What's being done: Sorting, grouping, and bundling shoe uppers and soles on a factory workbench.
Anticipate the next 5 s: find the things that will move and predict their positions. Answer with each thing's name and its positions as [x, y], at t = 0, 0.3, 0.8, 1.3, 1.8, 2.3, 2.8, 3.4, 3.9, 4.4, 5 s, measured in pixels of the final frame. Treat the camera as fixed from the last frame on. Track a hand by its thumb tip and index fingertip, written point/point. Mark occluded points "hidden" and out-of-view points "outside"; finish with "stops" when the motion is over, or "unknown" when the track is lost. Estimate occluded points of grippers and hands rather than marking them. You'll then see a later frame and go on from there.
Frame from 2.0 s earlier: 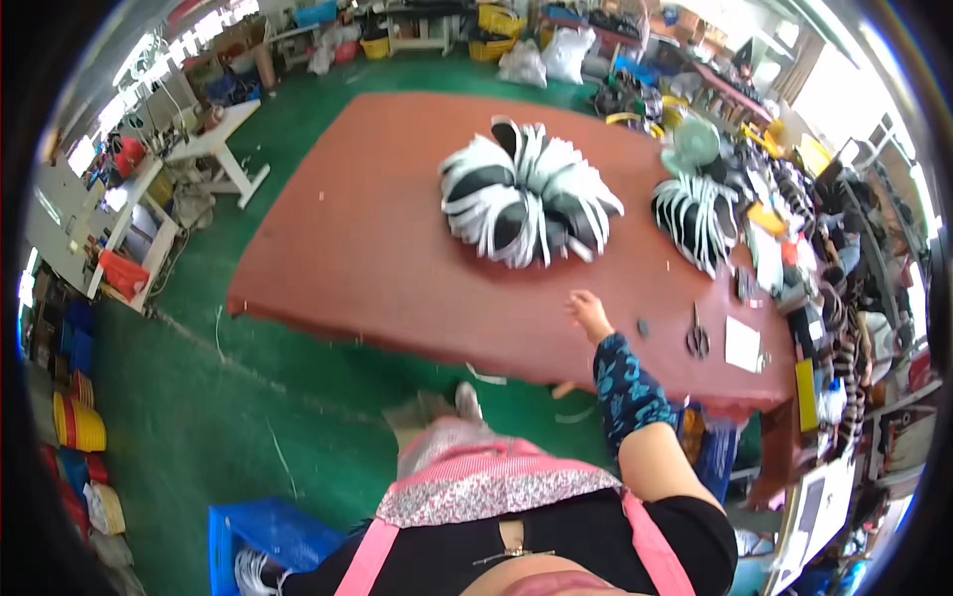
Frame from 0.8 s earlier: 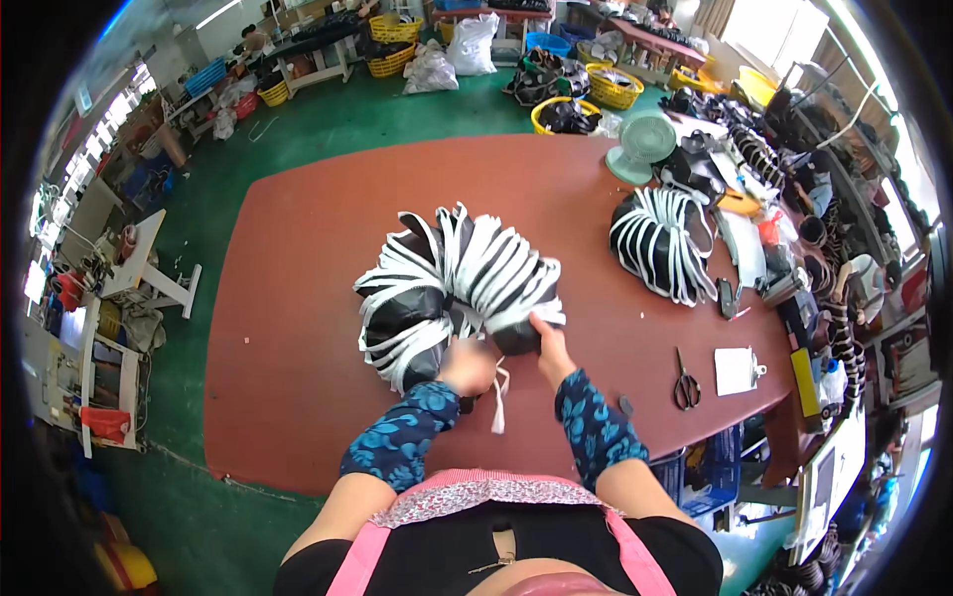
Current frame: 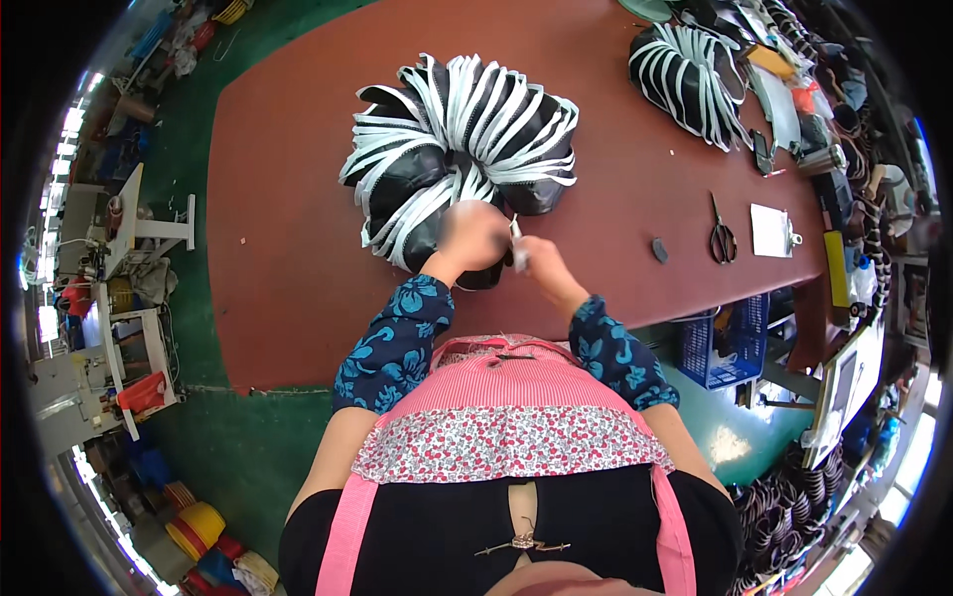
black scissors: [721, 234] [721, 234] [728, 232] [695, 234] [548, 286] [544, 284] [627, 305] [665, 261] stops
white tie strap: [517, 246] [541, 261] [514, 270] [514, 270] [507, 265] [508, 272] hidden hidden hidden hidden [529, 6]
long stack of black shoe uppers: [514, 131] [514, 131] [514, 131] [514, 131] [514, 131] [514, 131] [514, 131] [527, 127] [522, 122] [577, 102] [581, 99]
curved stack of black shoe uppers: [402, 176] [416, 190] stops
left hand: [494, 248]/[502, 240] [495, 243]/[502, 236] [503, 247]/[503, 237] [494, 241]/[496, 237] [504, 240]/[501, 237] [506, 237]/[503, 236] [520, 266]/[515, 230] [461, 117]/[427, 109] [517, 79]/[496, 86] [542, 78]/[529, 64] [640, 171]/[640, 126]
right hand: [517, 240]/[515, 255] [544, 255]/[545, 267] [728, 251]/[736, 242] [689, 247]/[687, 242] [544, 295]/[552, 302] [533, 279]/[541, 296] [620, 310]/[633, 304] [556, 209]/[542, 215] [603, 153]/[579, 151] [618, 175]/[619, 154] [617, 229]/[614, 203]

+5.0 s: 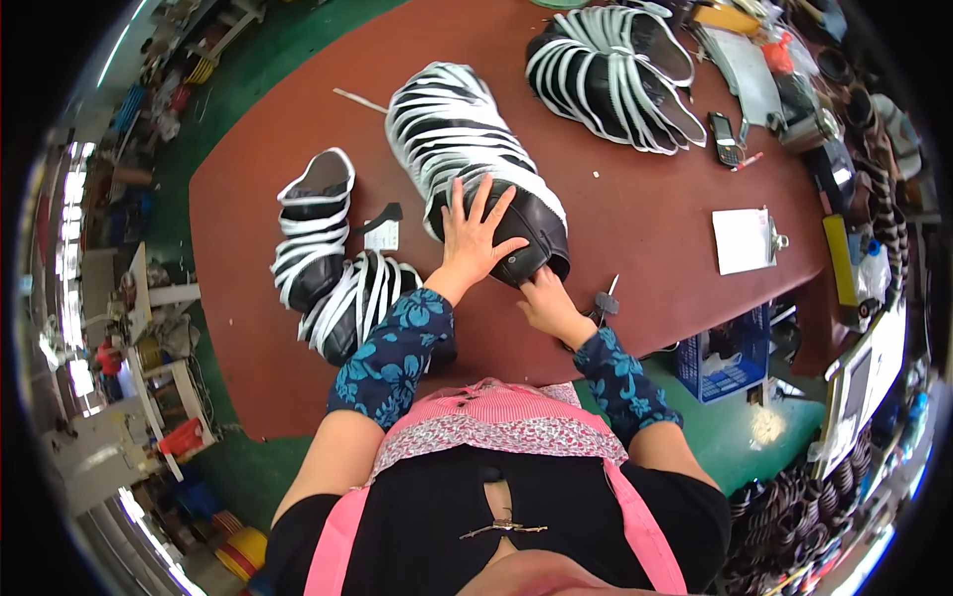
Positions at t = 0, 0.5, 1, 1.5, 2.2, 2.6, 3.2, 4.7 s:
white tie strap: [360, 100] [348, 115] [435, 455] [387, 475] [309, 466] [280, 459] [279, 466] hidden
black tag with white label: [381, 228] [381, 228] [381, 228] [381, 228] [379, 229] [380, 220] [327, 457] hidden
left hand: [528, 242]/[518, 192] [532, 266]/[525, 224] [534, 301]/[538, 271] [384, 432]/[418, 440] [397, 466]/[405, 458] [371, 478]/[377, 473] [324, 452]/[331, 452] [354, 436]/[359, 429]
right hand: [526, 299]/[520, 271] [516, 257]/[519, 226] [527, 435]/[519, 434] [431, 431]/[426, 426] [390, 226]/[387, 204] [384, 219]/[391, 206] [296, 430]/[290, 416] [282, 387]/[271, 365]

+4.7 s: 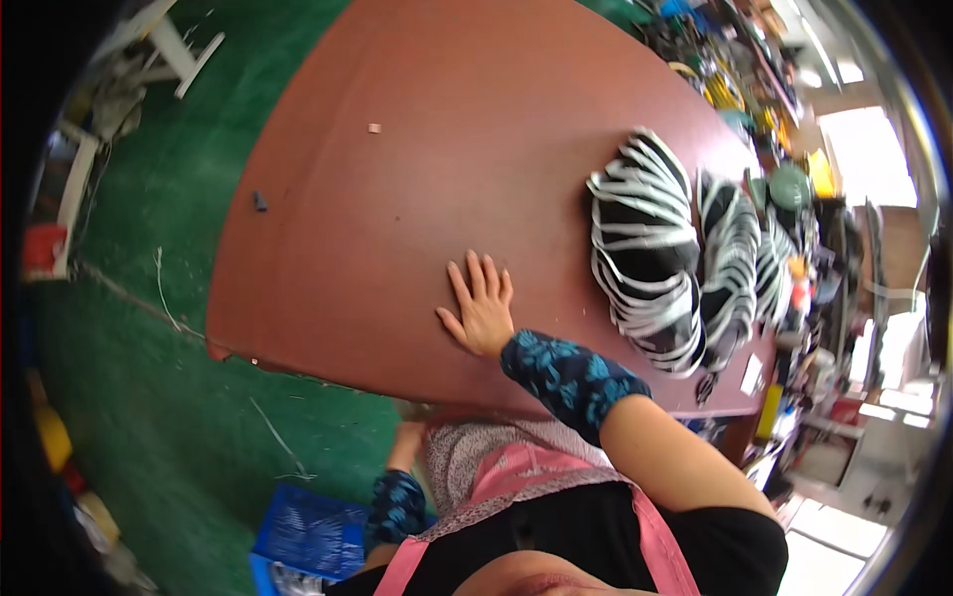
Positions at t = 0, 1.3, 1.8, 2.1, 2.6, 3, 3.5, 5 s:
curved stack of black shoe uppers: [645, 250] [649, 254] [605, 230] stops
black shoe upper with white trim: hidden hidden [702, 362] [723, 367] [424, 309] [423, 317] [413, 326] [243, 299]
left hand: [428, 409]/[431, 400] [686, 332]/[677, 302] [709, 383]/[704, 336] [662, 426]/[650, 324] [383, 365]/[410, 347] [387, 355]/[398, 372] [355, 347]/[376, 357] [304, 350]/[350, 334]
right hand: [453, 305]/[467, 261] [675, 350]/[652, 345] [722, 348]/[690, 335] [765, 399]/[748, 337] [479, 326]/[483, 306] [477, 323]/[471, 317] [469, 343]/[461, 347] [471, 393]/[437, 375]

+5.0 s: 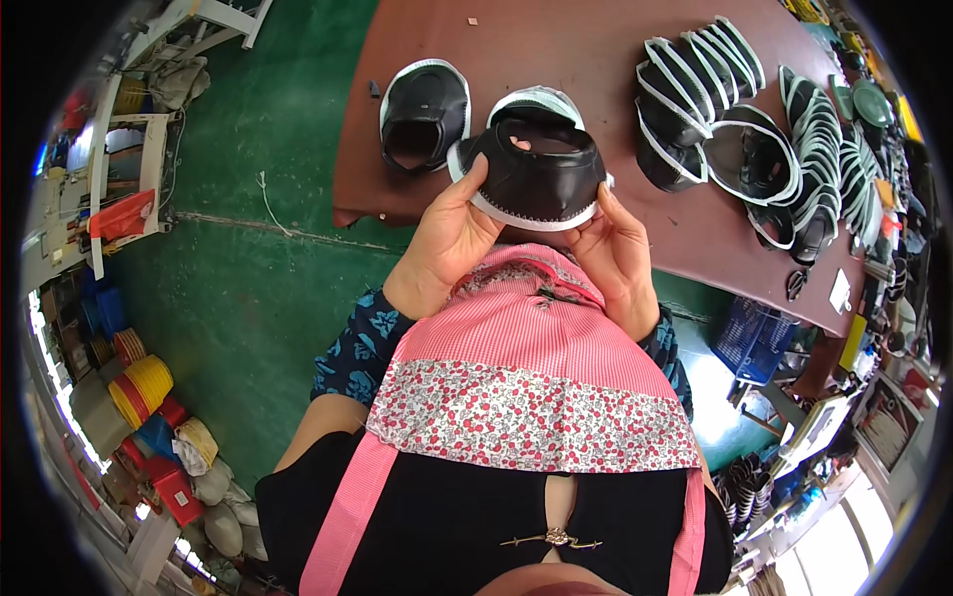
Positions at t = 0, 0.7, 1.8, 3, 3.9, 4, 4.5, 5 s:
black shoe upper with white trim: [533, 176] [539, 196] [426, 113] [442, 105] hidden hidden hidden hidden
black shoe upper with white trim: [536, 107] [536, 107] [536, 107] [578, 174] [436, 92] [433, 99] stops
black shoe upper with white trim: hidden hidden hidden [541, 149] [541, 149] [541, 149] [561, 152] [583, 159]
left hand: [473, 154]/[510, 142] [513, 173]/[509, 181] [414, 177]/[406, 150] [500, 129]/[521, 137] [467, 138]/[447, 122] [491, 154]/[460, 136] [528, 124]/[540, 140] [562, 155]/[547, 130]
right hand: [609, 188]/[581, 174] [598, 186]/[576, 164] [630, 198]/[619, 194] [637, 178]/[610, 159] [586, 183]/[596, 172] [583, 181]/[598, 168] [624, 167]/[590, 160] [632, 157]/[596, 132]

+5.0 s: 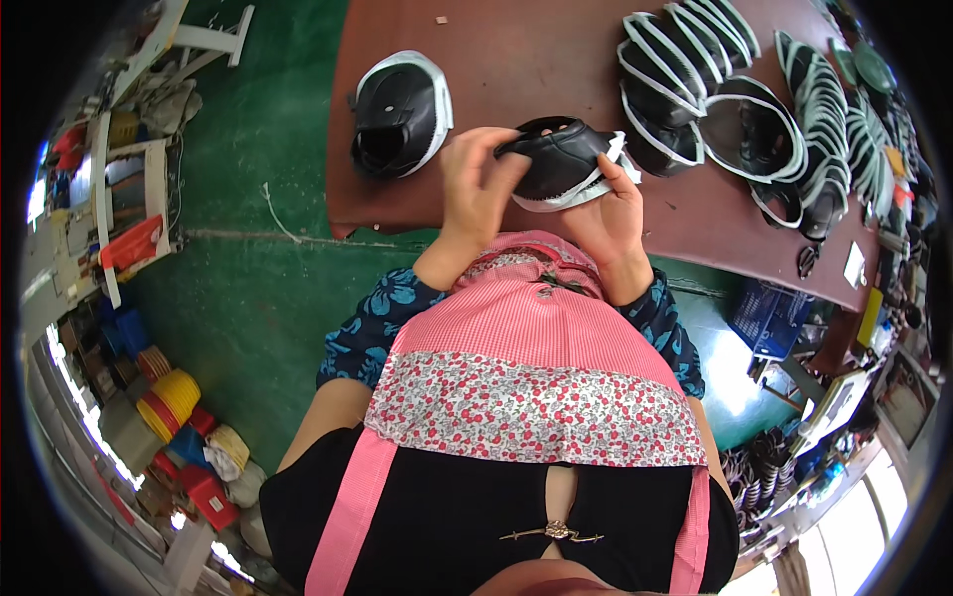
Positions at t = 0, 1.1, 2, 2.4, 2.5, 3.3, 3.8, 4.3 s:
black shoe upper with white trim: [558, 161] [398, 112] [398, 112] [398, 112] [398, 112] [398, 112] [406, 67] [463, 16]
black shoe upper with white trim: hidden [553, 177] [498, 131] [488, 142] [488, 142] hidden hidden hidden
black shoe upper with white trim: hidden hidden [645, 176] [599, 186] [591, 186] [489, 139] [498, 132] [498, 132]
black shoe upper with white trim: hidden hidden hidden hidden hidden [664, 138] [661, 127] [717, 117]
left hand: [530, 163]/[514, 138] [487, 143]/[519, 142] [504, 190]/[498, 177] [546, 160]/[573, 156] [532, 151]/[555, 142] [496, 211]/[497, 193] [433, 100]/[418, 85] [648, 89]/[674, 98]
right hand: [607, 156]/[567, 132] [636, 166]/[621, 154] [683, 207]/[656, 180] [676, 210]/[669, 195] [662, 202]/[651, 175] [603, 180]/[612, 160] [661, 127]/[661, 127] [761, 159]/[758, 138]

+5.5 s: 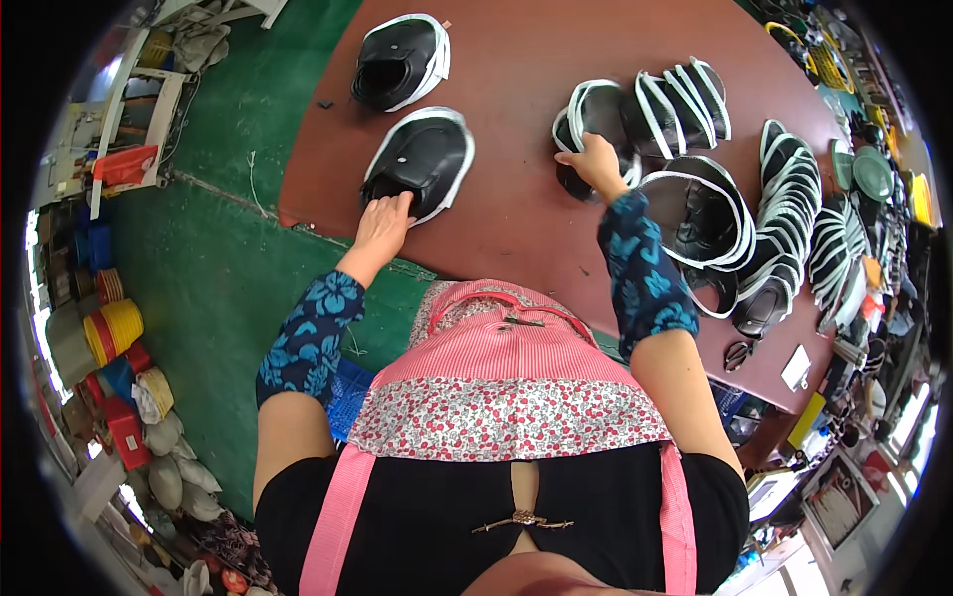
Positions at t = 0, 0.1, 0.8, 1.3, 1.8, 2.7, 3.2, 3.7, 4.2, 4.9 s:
curved stack of black shoe uppers: [675, 112] [675, 112] [675, 112] [675, 112] [675, 112] [675, 112] [675, 112] [675, 112] [675, 112] [662, 89]
black shoe upper with white trim: [418, 164] [392, 163] [377, 168] [377, 168] hidden hidden hidden hidden hidden hidden
black shoe upper with white trim: [593, 137] [574, 144] [555, 188] [465, 145] [375, 159] [375, 159] hidden hidden hidden hidden
black shoe upper with white trim: hidden hidden hidden [557, 182] [533, 182] [476, 159] [376, 166] [376, 166] hidden hidden
black shoe upper with white trim: hidden hidden hidden hidden hidden [575, 192] [524, 185] [536, 217] [402, 164] [389, 141]
left hand: [409, 219]/[407, 197] [399, 213]/[391, 187] [475, 151]/[505, 162] [454, 206]/[437, 192] [424, 184]/[427, 176] [447, 235]/[438, 221] [421, 174]/[454, 177] [465, 179]/[480, 166] [397, 245]/[397, 234] [433, 204]/[429, 187]
right hand: [560, 156]/[580, 152] [574, 161]/[578, 153] [624, 198]/[601, 176] [598, 178]/[574, 162] [592, 227]/[576, 213] [608, 195]/[582, 174] [611, 212]/[595, 214] [612, 211]/[586, 181] [612, 147]/[622, 135] [602, 116]/[628, 117]

